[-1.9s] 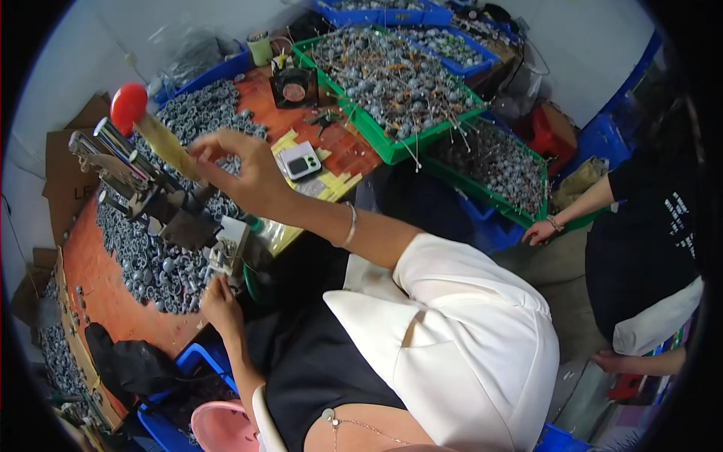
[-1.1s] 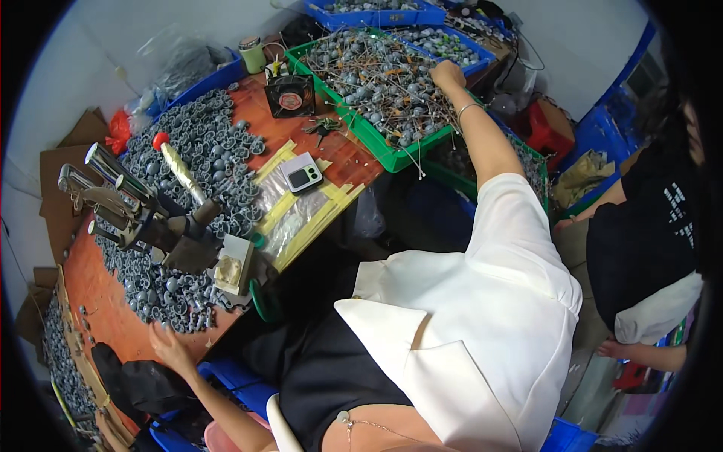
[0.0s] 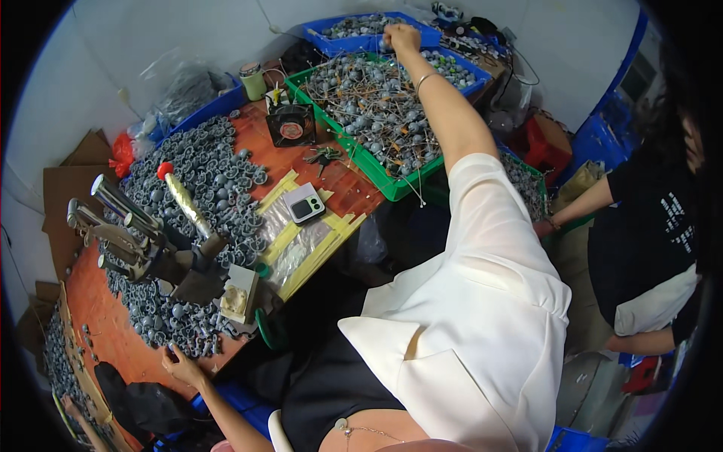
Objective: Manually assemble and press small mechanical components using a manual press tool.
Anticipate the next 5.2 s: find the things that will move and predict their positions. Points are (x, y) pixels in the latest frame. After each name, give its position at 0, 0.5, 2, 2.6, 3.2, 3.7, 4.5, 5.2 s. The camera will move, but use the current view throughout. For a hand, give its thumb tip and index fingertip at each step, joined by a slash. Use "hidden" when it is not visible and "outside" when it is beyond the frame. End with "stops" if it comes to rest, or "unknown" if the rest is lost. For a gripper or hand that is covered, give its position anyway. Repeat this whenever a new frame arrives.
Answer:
thin cord with gray ball: (386, 41) hidden (263, 343) (268, 349) (261, 331) (251, 349) (254, 355) (261, 359)
gray plastic half shell: hidden (167, 348) (229, 306) (233, 296) stops
left hand: (174, 344)/(167, 345) (178, 340)/(164, 337) (243, 308)/(235, 300) (241, 304)/(238, 296) (173, 307)/(164, 304) (162, 309)/(158, 305) (165, 323)/(159, 315) (169, 329)/(164, 319)
right hand: (388, 28)/(387, 33) (379, 38)/(374, 30) (284, 345)/(288, 348) (280, 355)/(287, 357) (280, 334)/(279, 342) (274, 351)/(282, 355) (273, 358)/(273, 361) (278, 363)/(285, 363)

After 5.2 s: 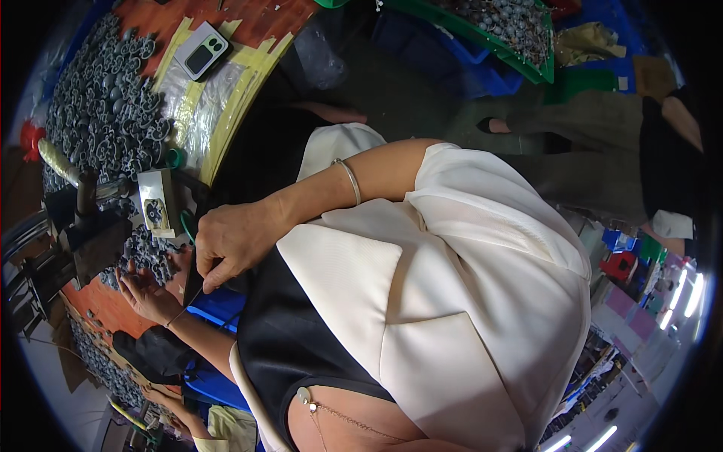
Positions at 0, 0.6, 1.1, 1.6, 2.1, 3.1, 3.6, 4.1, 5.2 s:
thin cord with gray ball: (198, 293) (200, 274) (185, 248) (193, 229) (195, 232) (204, 226) (200, 222) (196, 246) hidden
gray plastic housing piece: hidden (128, 254) (167, 256) (165, 249) (174, 245) (179, 239) (190, 231) (187, 247) (205, 231)
left hand: (128, 278)/(120, 269) (124, 264)/(122, 258) (163, 261)/(156, 244) (165, 249)/(153, 240) (163, 253)/(156, 236) (179, 240)/(163, 222) (192, 236)/(172, 223) (194, 253)/(175, 241) (204, 243)/(202, 231)
right hand: (215, 291)/(226, 280) (221, 274)/(222, 272) (202, 251)/(212, 255) (212, 232)/(213, 233) (212, 240)/(215, 242) (222, 228)/(235, 225) (203, 220)/(215, 217) (201, 246)/(213, 241) (221, 247)/(198, 227)

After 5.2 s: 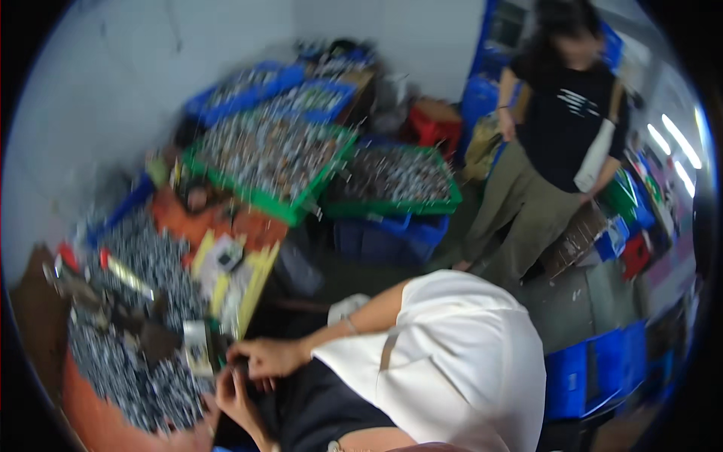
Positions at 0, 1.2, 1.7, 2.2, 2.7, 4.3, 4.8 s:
thin cord with gray ball: hidden (278, 389) (284, 386) (284, 388) (286, 387) (254, 334) (214, 368)
gray plastic housing piece: (238, 364) (265, 381) (280, 383) (281, 386) (279, 384) (240, 324) (201, 352)
left hand: (238, 372)/(236, 365) (244, 369)/(252, 370) (265, 373)/(273, 375) (267, 375)/(271, 374) (259, 372)/(268, 371) (208, 413)/(195, 412) (224, 374)/(213, 370)
right hand: (252, 373)/(233, 360) (319, 300)/(320, 298) (328, 325)/(331, 324) (331, 325)/(333, 324) (328, 324)/(331, 323) (239, 335)/(239, 330) (215, 367)/(213, 359)

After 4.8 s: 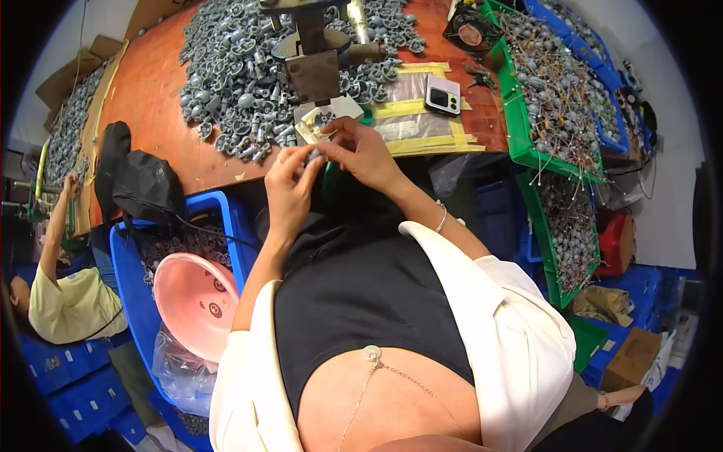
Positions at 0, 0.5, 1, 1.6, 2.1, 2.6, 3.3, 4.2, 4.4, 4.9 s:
press lever with red knob: (358, 17) (358, 17) outside outside outside stops
thin cord with gray ball: (320, 148) (323, 135) (309, 131) (309, 141) (121, 92) hidden hidden hidden hidden hidden
gray plastic half shell: (322, 119) hidden hidden (323, 122) (158, 64) hidden hidden hidden hidden hidden
gray plastic housing piece: (328, 124) hidden hidden (317, 124) (157, 66) hidden hidden hidden hidden hidden
thin cord with gray ball: hidden hidden hidden hidden (567, 77) (615, 46) (584, 43) outside hidden hidden
gray plastic half shell: hidden hidden hidden hidden hidden hidden (252, 128) (312, 121) (327, 120) (327, 120)
left hand: (320, 162)/(316, 148) (319, 134)/(316, 122) (314, 133)/(312, 125) (315, 152)/(314, 158) (119, 123)/(121, 121) (208, 126)/(195, 118) (245, 121)/(249, 116) (312, 130)/(297, 108) (293, 139)/(274, 116) unknown
right hand: (322, 149)/(328, 141) (334, 135)/(342, 135) outside (455, 13)/(456, 6) (562, 71)/(564, 77) (640, 30)/(644, 43) unknown

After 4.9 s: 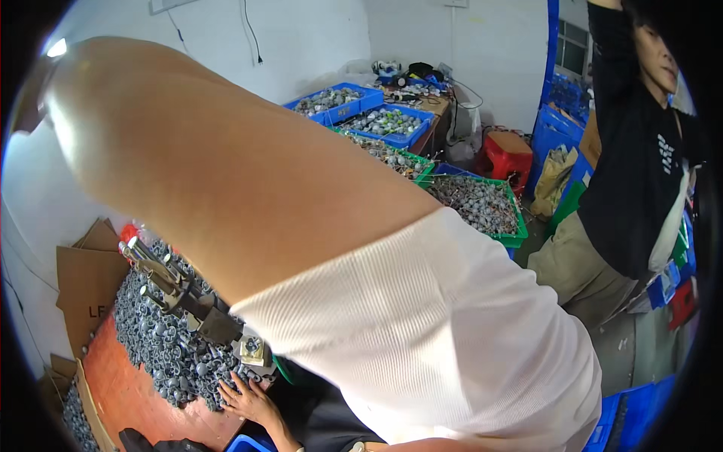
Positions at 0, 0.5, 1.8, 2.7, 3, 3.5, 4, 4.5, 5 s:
thin cord with gray ball: hidden hidden (266, 342) (256, 369) (255, 365) (263, 366) (261, 365) (261, 367) (305, 365)
gray plastic housing piece: hidden hidden (228, 374) (235, 368) (245, 367) (244, 366) (240, 367) (253, 364) (278, 351)
right hand: (62, 73)/(64, 71) (239, 296)/(240, 282) (284, 345)/(284, 345) (267, 366)/(281, 368) (263, 366)/(274, 369) (276, 366)/(287, 364) (275, 365)/(286, 364) (268, 367)/(275, 370) (269, 343)/(270, 343)

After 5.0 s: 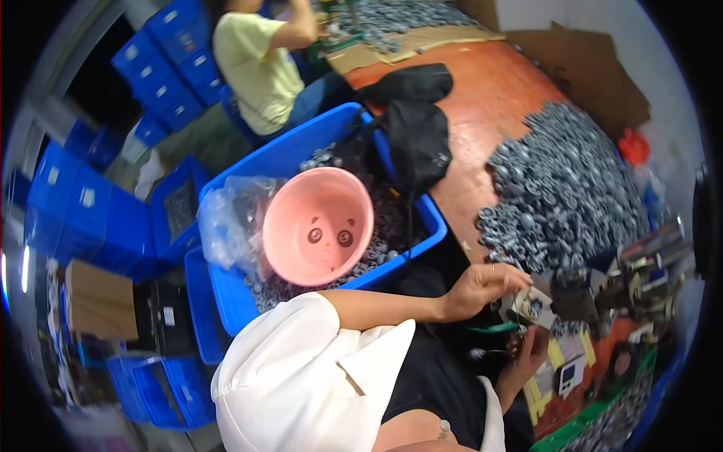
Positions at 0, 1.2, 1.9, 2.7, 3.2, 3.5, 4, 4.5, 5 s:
press lever with red knob: (612, 304) (612, 304) (629, 339) (610, 294) stops
thin cord with gray ball: (493, 351) (520, 312) (505, 287) (485, 258) hidden hidden hidden hidden hidden
gray plastic half shell: (534, 306) (534, 306) (536, 259) (531, 198) hidden hidden hidden hidden hidden
gray plastic housing piece: (521, 332) (533, 302) (533, 254) (527, 193) hidden hidden hidden hidden hidden
thin cord with gray ball: hidden hidden hidden hidden hidden hidden hidden (546, 401) (565, 392)
gray plastic half shell: hidden hidden hidden hidden hidden hidden hidden (523, 212) (532, 299)
left hand: (513, 288)/(524, 292) (523, 299)/(533, 294) (523, 296)/(531, 292) (510, 166)/(517, 175) (503, 207)/(516, 192) (516, 209)/(527, 197) (516, 218)/(531, 208) (528, 226)/(534, 210) (525, 307)/(530, 297)
right hand: (534, 329)/(532, 328) (529, 318)/(528, 321) (612, 338)/(626, 335) (628, 407)/(626, 405) unknown

